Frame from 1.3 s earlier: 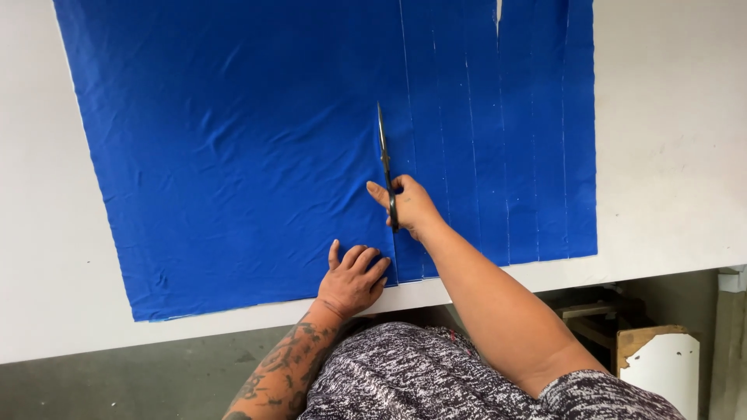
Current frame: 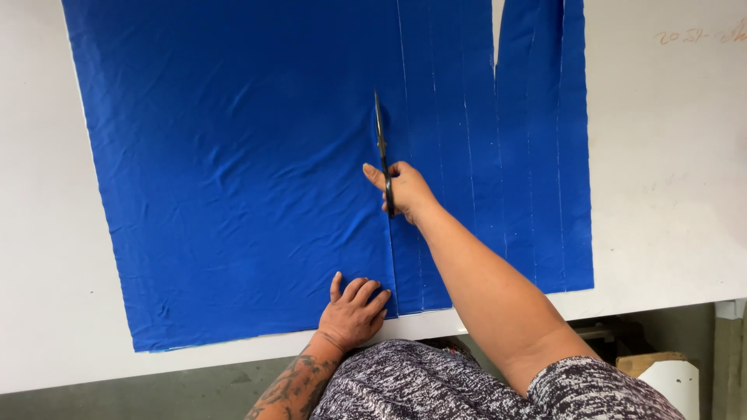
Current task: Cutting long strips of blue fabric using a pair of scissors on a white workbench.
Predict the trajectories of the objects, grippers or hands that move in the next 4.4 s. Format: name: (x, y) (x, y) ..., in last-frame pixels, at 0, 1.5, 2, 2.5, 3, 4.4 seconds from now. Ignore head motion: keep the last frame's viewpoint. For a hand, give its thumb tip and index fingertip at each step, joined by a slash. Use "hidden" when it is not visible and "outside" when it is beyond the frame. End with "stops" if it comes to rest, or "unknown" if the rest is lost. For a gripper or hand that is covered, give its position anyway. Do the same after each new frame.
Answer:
black-handled scissors: (384, 159) (376, 98) (374, 75) (372, 66) (370, 53) (367, 14)
right hand: (364, 165)/(381, 175) (355, 96)/(373, 114) (353, 68)/(368, 94) (352, 61)/(367, 84) (349, 49)/(368, 68) (343, 9)/(379, 25)

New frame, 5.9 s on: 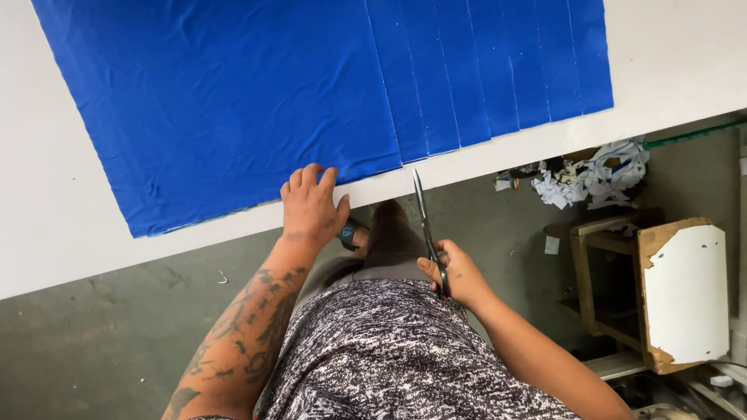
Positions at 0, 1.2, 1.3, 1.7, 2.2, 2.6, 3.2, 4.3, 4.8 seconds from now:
black-handled scissors: (430, 236) (381, 214) (381, 213) (380, 211) (382, 209) (381, 195) (376, 177) (363, 133) (358, 116)
left hand: (344, 199)/(332, 173) (349, 198)/(360, 169) (349, 197)/(360, 169) (349, 196)/(362, 170) (349, 196)/(362, 170) (347, 196)/(359, 170) (347, 201)/(357, 171) (354, 212)/(358, 175) (356, 211)/(357, 175)
right hand: (416, 259)/(427, 252) (366, 240)/(386, 231) (365, 240)/(385, 231) (365, 236)/(384, 229) (365, 230)/(384, 225) (363, 218)/(380, 217) (358, 199)/(376, 201) (342, 148)/(365, 157) (336, 127)/(361, 137)

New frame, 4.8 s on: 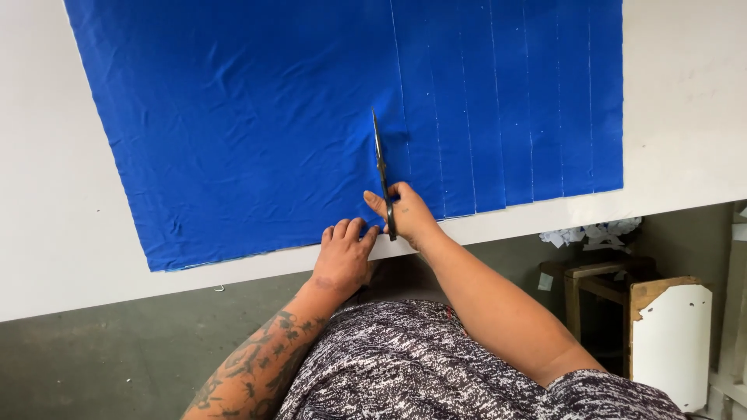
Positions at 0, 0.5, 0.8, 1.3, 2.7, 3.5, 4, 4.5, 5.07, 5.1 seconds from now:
black-handled scissors: (383, 180) (381, 170) (379, 150) (377, 125) (369, 76) (366, 47) (363, 25) outside outside outside
left hand: (370, 264)/(375, 229) (370, 262)/(376, 229) (366, 258)/(375, 231) (364, 261)/(375, 238) (164, 272)/(116, 276) (159, 273)/(139, 303) (163, 269)/(136, 297) (159, 272)/(133, 301) (161, 259)/(124, 284) (161, 249)/(114, 271)
right hand: (363, 192)/(382, 196) (358, 183)/(380, 189) (358, 162)/(378, 171) (353, 130)/(375, 146) (349, 85)/(370, 100) (346, 55)/(367, 73) (343, 36)/(367, 52) (333, 2)/(356, 31) outside/(357, 30) (341, 1)/(358, 32)

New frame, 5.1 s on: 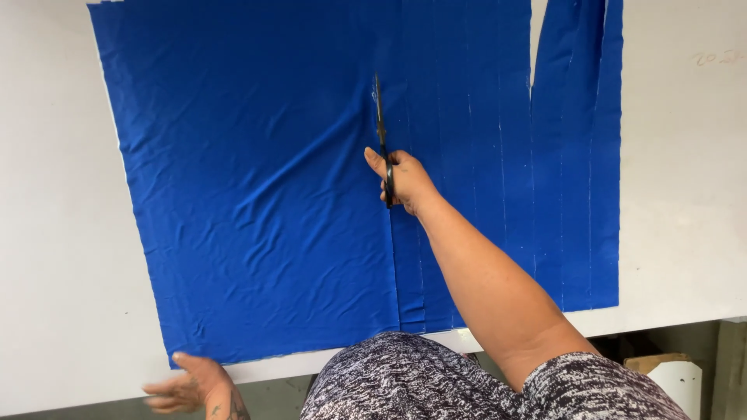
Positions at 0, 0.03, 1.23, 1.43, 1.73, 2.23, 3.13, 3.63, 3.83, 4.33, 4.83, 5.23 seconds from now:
black-handled scissors: (383, 142) (381, 143) (385, 150) (385, 151) (385, 140) (381, 135) (377, 91) (375, 71) (375, 69) (372, 51) (371, 42) (371, 32)
left hand: (176, 352)/(140, 382) (177, 345)/(133, 373) (228, 78)/(203, 50) (222, 78)/(196, 47) (239, 216)/(215, 193) (241, 265)/(214, 257) stops
right hand: (364, 149)/(376, 164) (365, 151)/(377, 165) (366, 165)/(385, 174) (366, 165)/(386, 174) (364, 148)/(383, 162) (364, 145)/(381, 155) (356, 93)/(374, 114) (354, 70)/(372, 94) (355, 74)/(374, 90) (349, 50)/(369, 75) (348, 41)/(370, 65) (346, 35)/(369, 56)

